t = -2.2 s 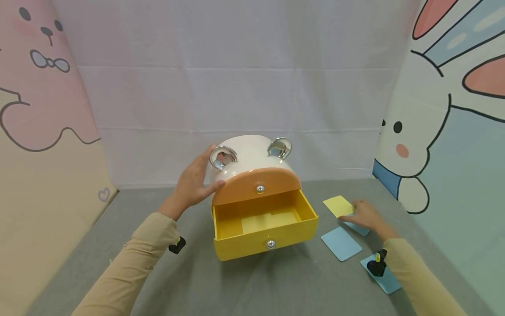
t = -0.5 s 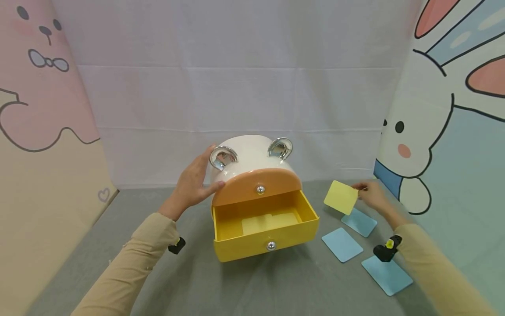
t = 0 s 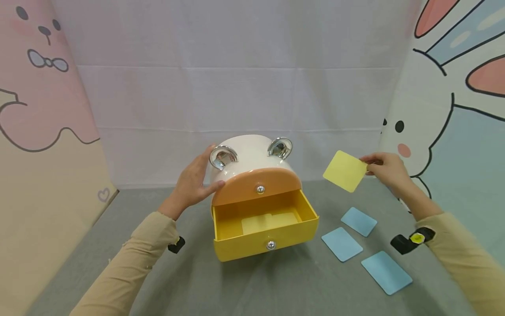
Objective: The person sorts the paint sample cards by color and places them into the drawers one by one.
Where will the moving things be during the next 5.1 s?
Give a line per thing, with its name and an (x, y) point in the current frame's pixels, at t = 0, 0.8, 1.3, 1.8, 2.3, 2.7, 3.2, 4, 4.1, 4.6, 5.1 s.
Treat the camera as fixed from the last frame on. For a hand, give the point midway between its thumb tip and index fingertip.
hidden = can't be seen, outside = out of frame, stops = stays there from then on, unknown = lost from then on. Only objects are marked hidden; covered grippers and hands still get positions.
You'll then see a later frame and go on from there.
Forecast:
yellow paint sample card: (346, 171) (297, 185) (264, 207) (249, 217) (242, 222) (242, 229) stops
right hand: (363, 163) (312, 171) (278, 190) (262, 203) (254, 209) (254, 208) (268, 200) (285, 238) (282, 243) (271, 250) (268, 244)

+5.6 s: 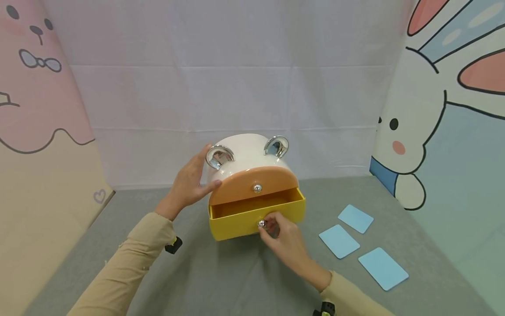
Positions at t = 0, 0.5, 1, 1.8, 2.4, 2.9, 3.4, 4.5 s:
yellow drawer: (258, 219) (255, 210) stops
gray-green drawer: hidden (251, 228) (251, 228) (251, 228) (253, 226) (253, 227) (258, 232) (263, 249)
right hand: (261, 226) (257, 213) (257, 211) (261, 223) (256, 230) (257, 231) (260, 241) (266, 264)

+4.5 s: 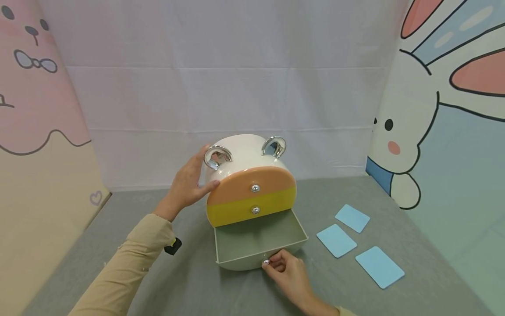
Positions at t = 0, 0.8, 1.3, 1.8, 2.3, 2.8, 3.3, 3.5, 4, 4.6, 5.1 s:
blue paint sample card: (380, 267) (380, 267) (380, 267) (380, 267) (379, 266) (381, 268) (376, 252) (368, 241) (339, 210) (301, 206) (284, 224)
right hand: (264, 264) (273, 263) (313, 249) (356, 249) (370, 255) (375, 254) (372, 234) (366, 222) (340, 193) (303, 188) (285, 207)

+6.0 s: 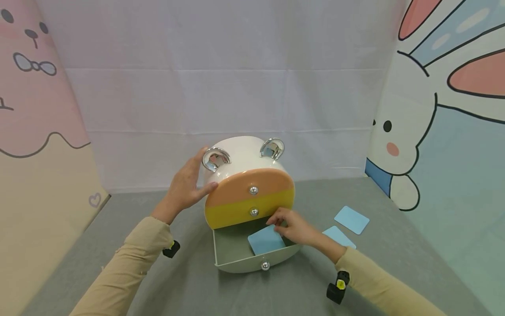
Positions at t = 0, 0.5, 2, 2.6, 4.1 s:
blue paint sample card: (339, 237) (339, 237) (335, 242) (336, 243) (319, 209)
right hand: (269, 228) (269, 228) (331, 232) (332, 236) (323, 194)

